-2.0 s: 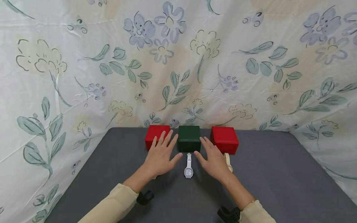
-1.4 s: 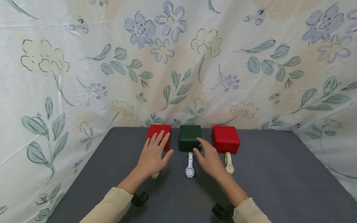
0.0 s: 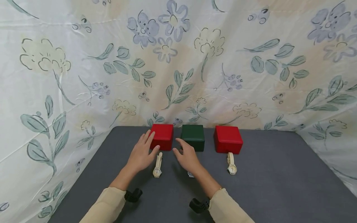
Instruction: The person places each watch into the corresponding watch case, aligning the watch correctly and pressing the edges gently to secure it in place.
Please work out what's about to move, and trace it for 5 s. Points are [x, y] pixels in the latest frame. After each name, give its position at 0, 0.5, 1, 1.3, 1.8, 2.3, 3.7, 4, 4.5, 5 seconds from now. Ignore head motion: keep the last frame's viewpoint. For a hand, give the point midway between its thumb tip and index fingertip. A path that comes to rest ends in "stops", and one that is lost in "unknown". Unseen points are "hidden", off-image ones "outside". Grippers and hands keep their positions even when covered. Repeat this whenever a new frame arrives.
right hand: [175, 144] [171, 143] [170, 138] stops

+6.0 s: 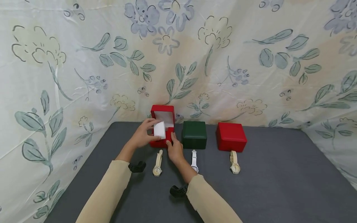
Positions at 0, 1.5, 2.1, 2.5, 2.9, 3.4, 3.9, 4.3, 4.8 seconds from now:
cream wristwatch: [157, 167] [157, 167] [157, 167] [157, 167] [158, 167] [157, 168] [157, 166] [158, 164] [164, 156]
white watch cushion: [160, 130] [148, 145] [147, 146] [147, 147] [148, 149] [147, 154] [146, 159] [147, 166] [152, 160]
left hand: [162, 129] [150, 144] [149, 144] [149, 145] [149, 147] [149, 152] [149, 157] [150, 164] [155, 160]
right hand: [170, 136] [166, 149] [158, 165] [156, 164] [157, 164] [157, 165] [156, 165] [157, 163] [158, 157]

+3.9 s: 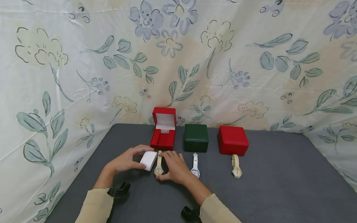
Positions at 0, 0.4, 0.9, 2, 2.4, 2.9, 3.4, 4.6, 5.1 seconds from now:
cream wristwatch: [159, 168] [160, 165] [166, 157] [172, 158] [172, 157] [164, 140] [163, 137] [172, 140] [170, 143]
white watch cushion: [148, 160] [149, 167] [155, 161] [159, 163] [161, 161] [157, 145] [157, 141] [167, 144] [168, 147]
left hand: [151, 158] [152, 165] [158, 161] [164, 163] [165, 161] [159, 145] [159, 141] [165, 144] [167, 146]
right hand: [158, 166] [159, 165] [161, 159] [169, 150] [171, 147] [168, 149] [170, 148] [173, 141] [169, 145]

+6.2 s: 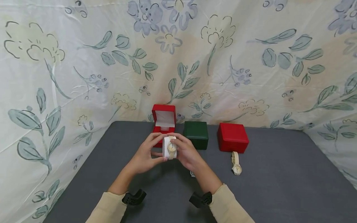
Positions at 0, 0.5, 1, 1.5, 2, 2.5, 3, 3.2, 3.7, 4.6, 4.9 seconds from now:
cream wristwatch: [172, 149] [169, 147] [165, 143] [165, 136] [162, 132] stops
white watch cushion: [170, 147] [168, 146] [164, 142] [164, 136] [162, 133] [162, 135] stops
left hand: [168, 148] [166, 146] [162, 141] [162, 134] [160, 131] [161, 133] [161, 134] [160, 134] [152, 111] [156, 113] [156, 118]
right hand: [170, 137] [172, 134] [169, 139] [170, 134] [168, 132] [166, 132] [166, 135] [166, 136] [167, 137] [172, 126] [173, 121]

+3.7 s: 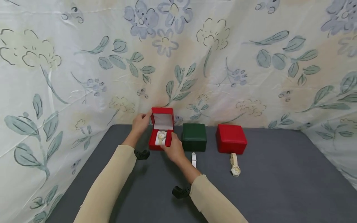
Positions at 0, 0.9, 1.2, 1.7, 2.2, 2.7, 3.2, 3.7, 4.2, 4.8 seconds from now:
left hand: [150, 114] [154, 115] [154, 120] [155, 124] [156, 128] [154, 127] [172, 123] [191, 133] [188, 134] [188, 124]
right hand: [166, 138] [170, 128] [171, 123] [171, 125] [171, 132] [171, 131] [187, 124] [204, 128] [200, 136] [202, 135]

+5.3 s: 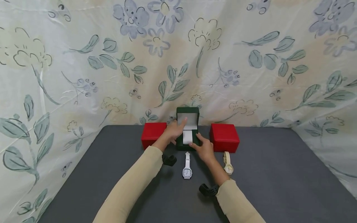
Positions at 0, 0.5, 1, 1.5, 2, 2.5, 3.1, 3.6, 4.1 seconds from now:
white watch cushion: [187, 137] [188, 137] [189, 137] [186, 134] [180, 140] [178, 143] [177, 144] [178, 145] [177, 160]
left hand: [182, 121] [189, 135] [191, 137] [189, 134] [182, 141] [179, 143] [179, 144] [180, 145] [180, 159]
right hand: [195, 138] [195, 139] [195, 139] [195, 138] [195, 138] [195, 137] [188, 161] [187, 167] [190, 164]

